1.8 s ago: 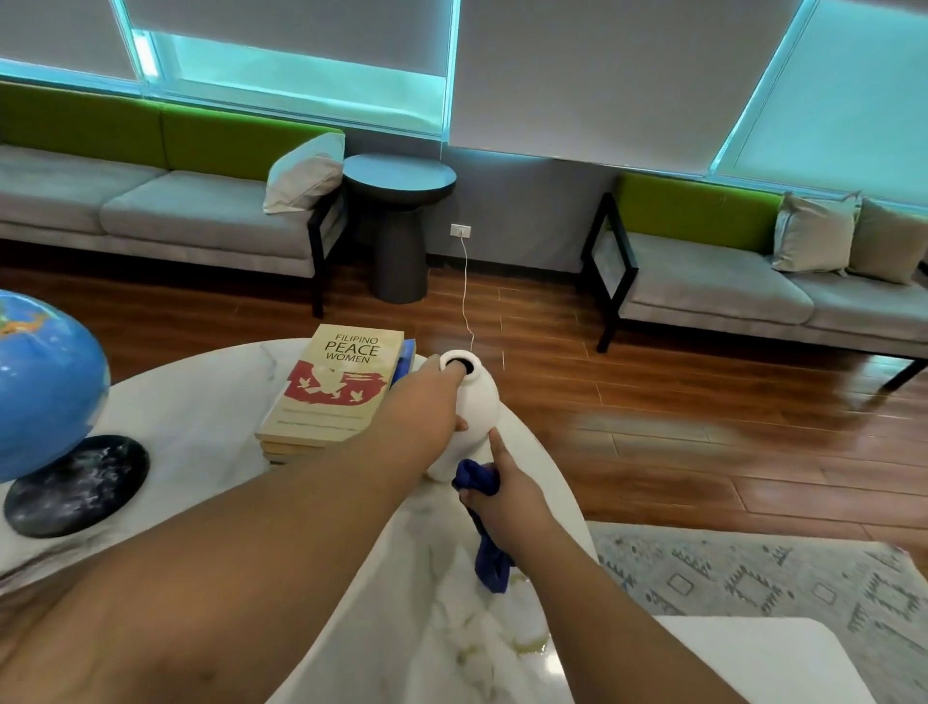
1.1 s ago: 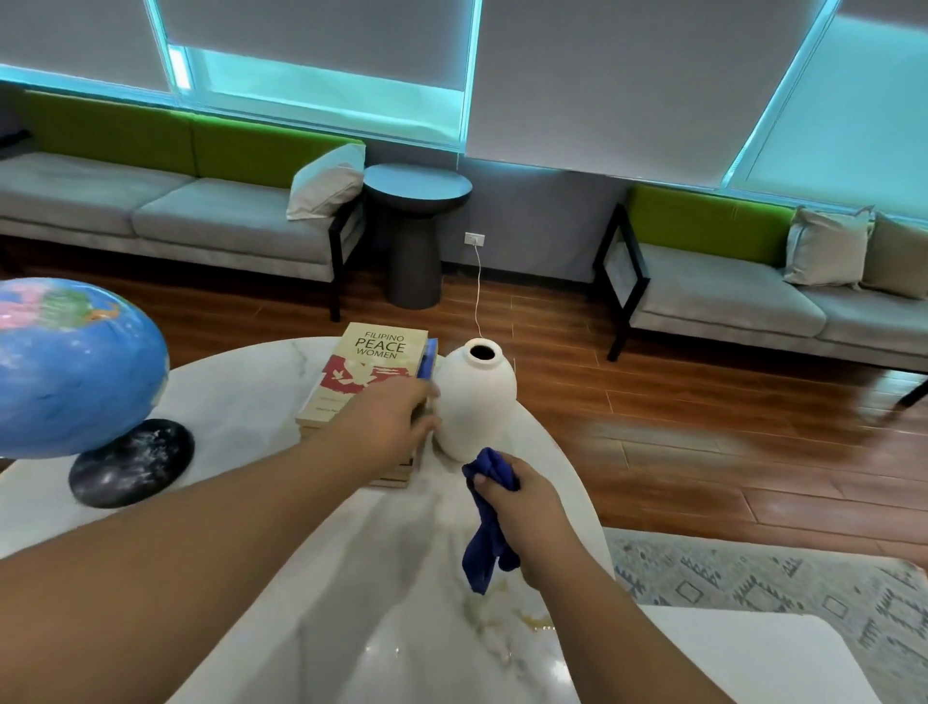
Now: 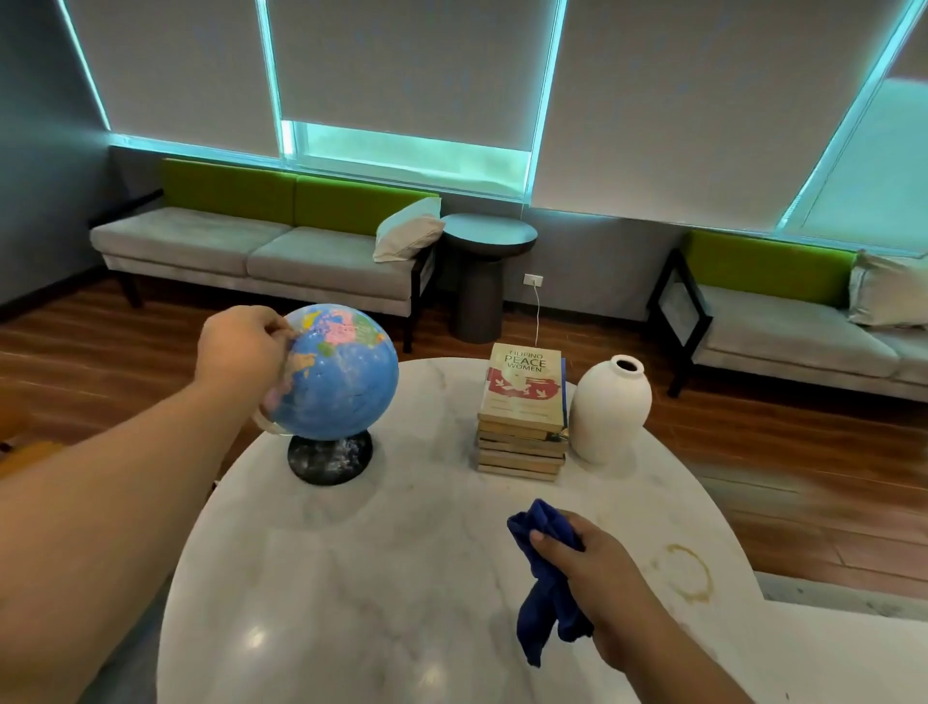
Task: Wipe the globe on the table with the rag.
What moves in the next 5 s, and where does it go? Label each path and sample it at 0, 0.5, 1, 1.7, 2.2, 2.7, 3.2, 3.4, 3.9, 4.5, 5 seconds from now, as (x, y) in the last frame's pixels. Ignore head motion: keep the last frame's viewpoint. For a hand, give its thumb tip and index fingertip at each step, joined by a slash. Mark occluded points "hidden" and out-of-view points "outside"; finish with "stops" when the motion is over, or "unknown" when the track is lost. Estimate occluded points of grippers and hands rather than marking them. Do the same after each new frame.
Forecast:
dark blue rag: (547, 578) (570, 522) (550, 536) (515, 516) (524, 507) (496, 477) (489, 454) (490, 449) (467, 463) (479, 448) (491, 447)
blue globe on a black stand: (332, 373) (418, 484) (428, 512) (422, 511) (427, 514) (429, 511) (433, 512) (431, 512) (435, 513) stops
left hand: (284, 329)/(286, 332) (357, 430)/(363, 427) (386, 458)/(390, 445) (379, 457)/(389, 446) (387, 462)/(397, 457) (391, 459)/(397, 457) (393, 460)/(399, 455) (393, 456)/(401, 454) (395, 457)/(399, 452) (397, 464)/(403, 457) (403, 468)/(410, 460)
right hand: (532, 532)/(529, 513) (562, 472)/(560, 451) (555, 485)/(536, 474) (502, 508)/(510, 464) (513, 500)/(506, 451) (488, 488)/(465, 445) (487, 450)/(454, 421) (485, 444)/(457, 415) (467, 453)/(422, 430) (478, 440)/(438, 422) (469, 417)/(435, 408)

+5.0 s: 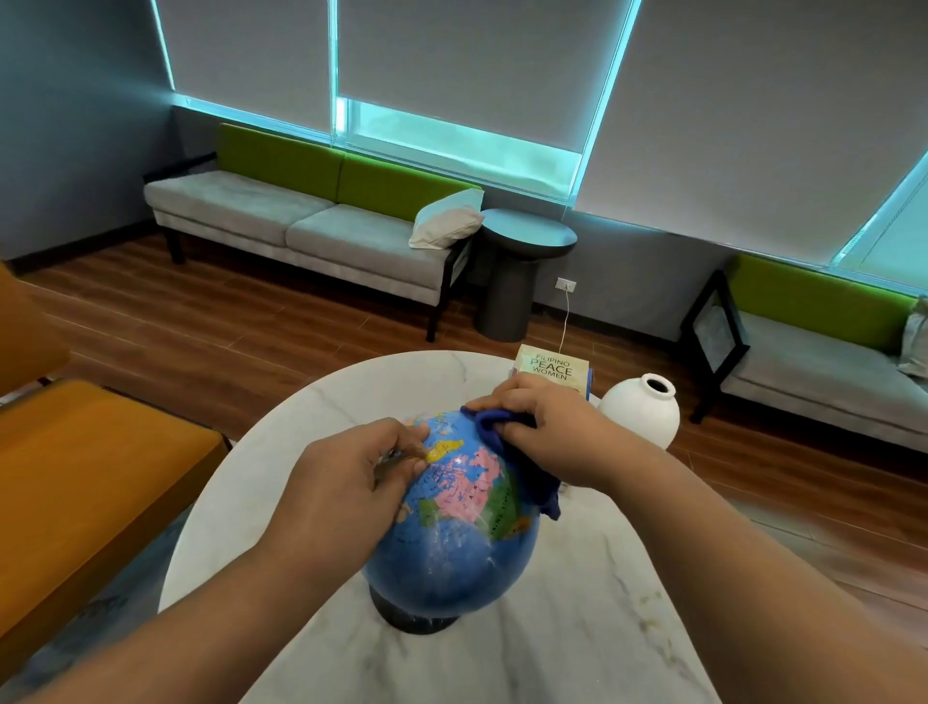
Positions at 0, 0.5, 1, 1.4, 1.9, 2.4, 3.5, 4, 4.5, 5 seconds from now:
dark blue rag: (512, 450) (477, 466) (506, 475) (516, 567) (465, 501) (445, 481) (520, 591) (517, 572) (467, 502) (446, 488)
left hand: (421, 459)/(430, 452) (413, 463)/(419, 454) (412, 455)/(416, 453) (415, 457)/(416, 457) (417, 453)/(416, 452) (410, 457)/(415, 450) (420, 457)/(400, 460) (420, 449)/(404, 458) stops
right hand: (493, 417)/(459, 403) (479, 449)/(428, 442) (510, 465)/(461, 451) (513, 575)/(504, 515) (472, 519)/(452, 471) (448, 465)/(416, 436) (516, 601)/(523, 541) (508, 575)/(511, 524) (474, 516)/(457, 470) (448, 494)/(424, 450)

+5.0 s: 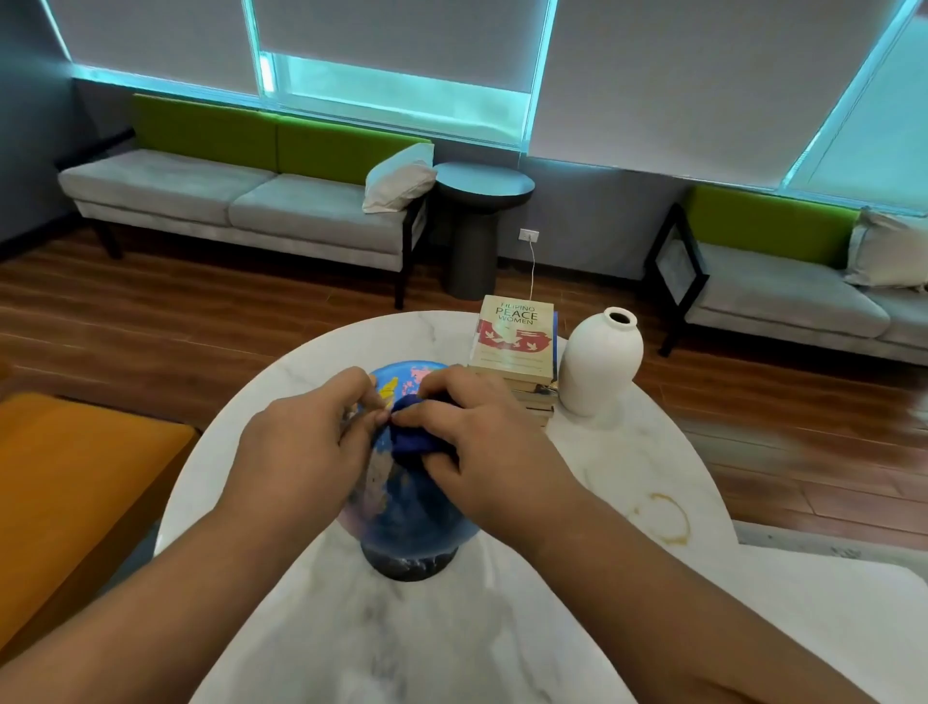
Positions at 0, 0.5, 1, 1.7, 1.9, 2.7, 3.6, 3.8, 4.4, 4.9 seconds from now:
dark blue rag: (413, 435) (435, 460) (473, 475) (490, 523) (479, 501) (407, 445) (487, 444) (517, 515) (495, 526) (459, 478)
right hand: (416, 441)/(386, 402) (427, 462)/(399, 438) (477, 487)/(453, 450) (489, 523)/(477, 493) (481, 511)/(462, 477) (400, 439)/(383, 407) (476, 424)/(456, 396) (520, 476)/(506, 454) (497, 511)/(494, 484) (467, 489)/(449, 453)

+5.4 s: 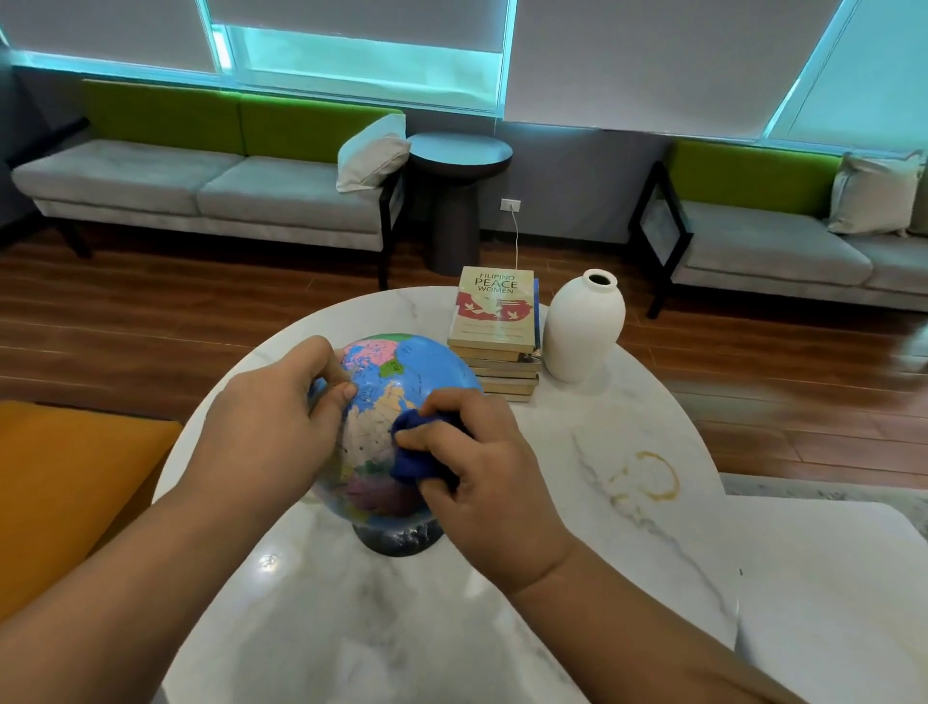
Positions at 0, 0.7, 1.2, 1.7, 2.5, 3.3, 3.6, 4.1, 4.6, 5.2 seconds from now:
dark blue rag: (418, 456) (385, 447) (494, 453) (495, 487) (466, 483) (405, 425) (374, 406) (401, 408) (480, 493) (445, 423)
right hand: (426, 464)/(405, 431) (387, 442)/(354, 409) (490, 409)/(472, 381) (496, 456)/(480, 414) (471, 474)/(463, 444) (406, 427)/(383, 397) (376, 384)/(348, 360) (404, 397)/(364, 373) (487, 454)/(487, 424) (443, 432)/(422, 388)

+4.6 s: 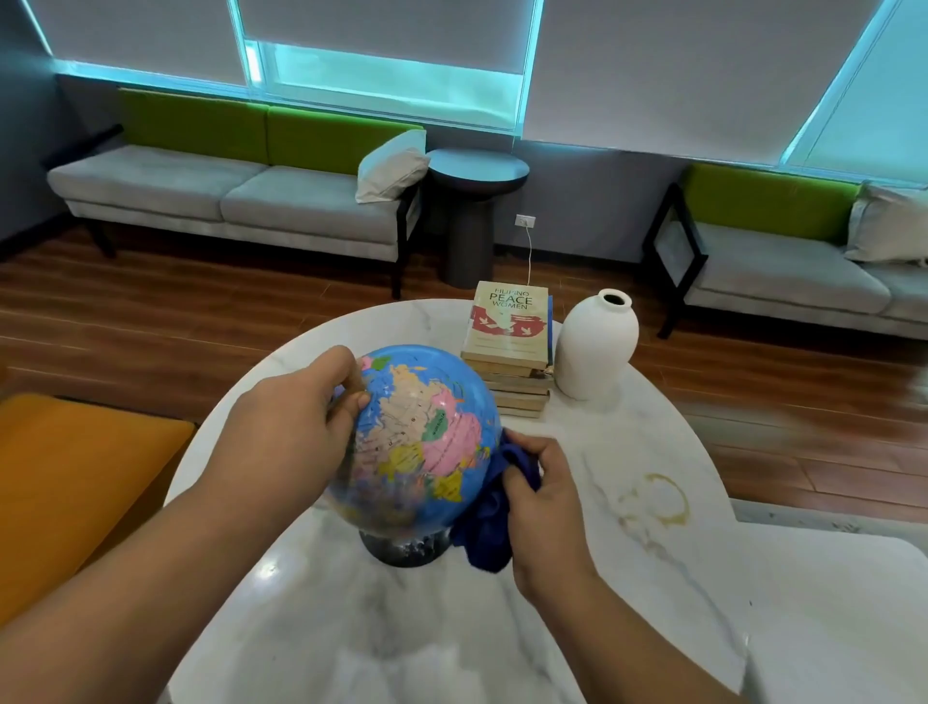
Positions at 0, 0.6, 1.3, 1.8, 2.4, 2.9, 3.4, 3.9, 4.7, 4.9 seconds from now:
dark blue rag: (492, 508) (462, 437) (437, 459) (411, 436) (433, 399) (490, 485) (455, 468) (478, 498) (401, 432) (399, 413)
right hand: (500, 469)/(501, 439) (459, 445)/(441, 401) (448, 466)/(417, 428) (415, 429)/(371, 401) (444, 385)/(399, 364) (489, 471)/(480, 434) (469, 469)/(442, 433) (484, 504)/(463, 469) (408, 416)/(372, 396) (409, 398)/(372, 381)

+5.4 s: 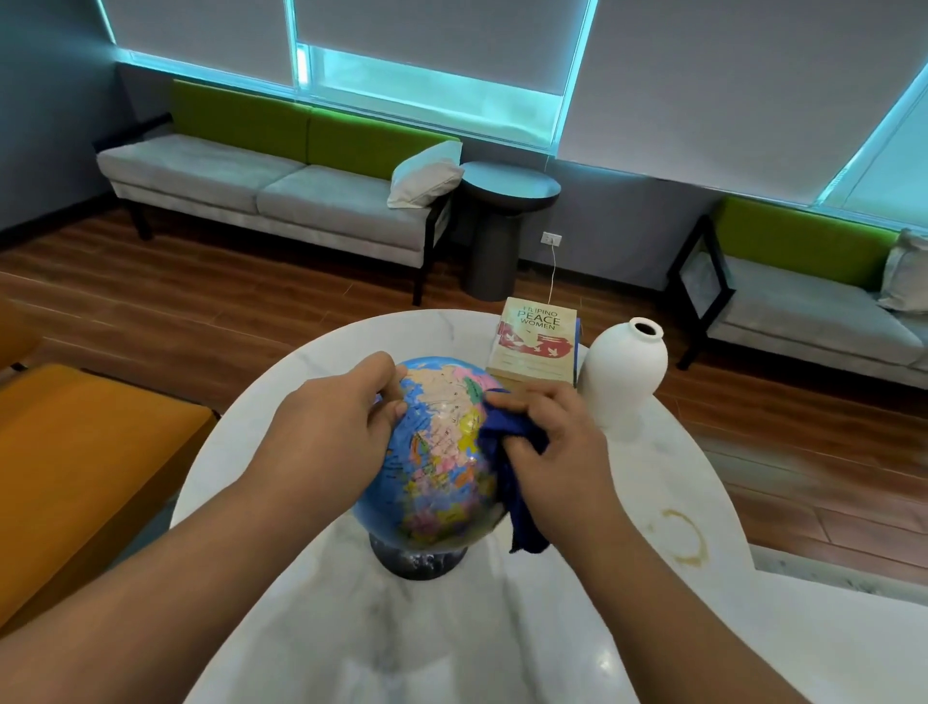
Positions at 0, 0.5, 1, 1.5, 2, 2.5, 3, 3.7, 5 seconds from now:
dark blue rag: (505, 457) (506, 491) (482, 461) (506, 518) (443, 472) (493, 540) (506, 500) (451, 471) (444, 457)
right hand: (506, 433)/(480, 399) (510, 486)/(490, 442) (492, 467)/(465, 426) (517, 511)/(486, 466) (451, 463)/(411, 434) (503, 537)/(484, 503) (513, 500)/(494, 458) (463, 475)/(436, 444) (457, 462)/(419, 433)

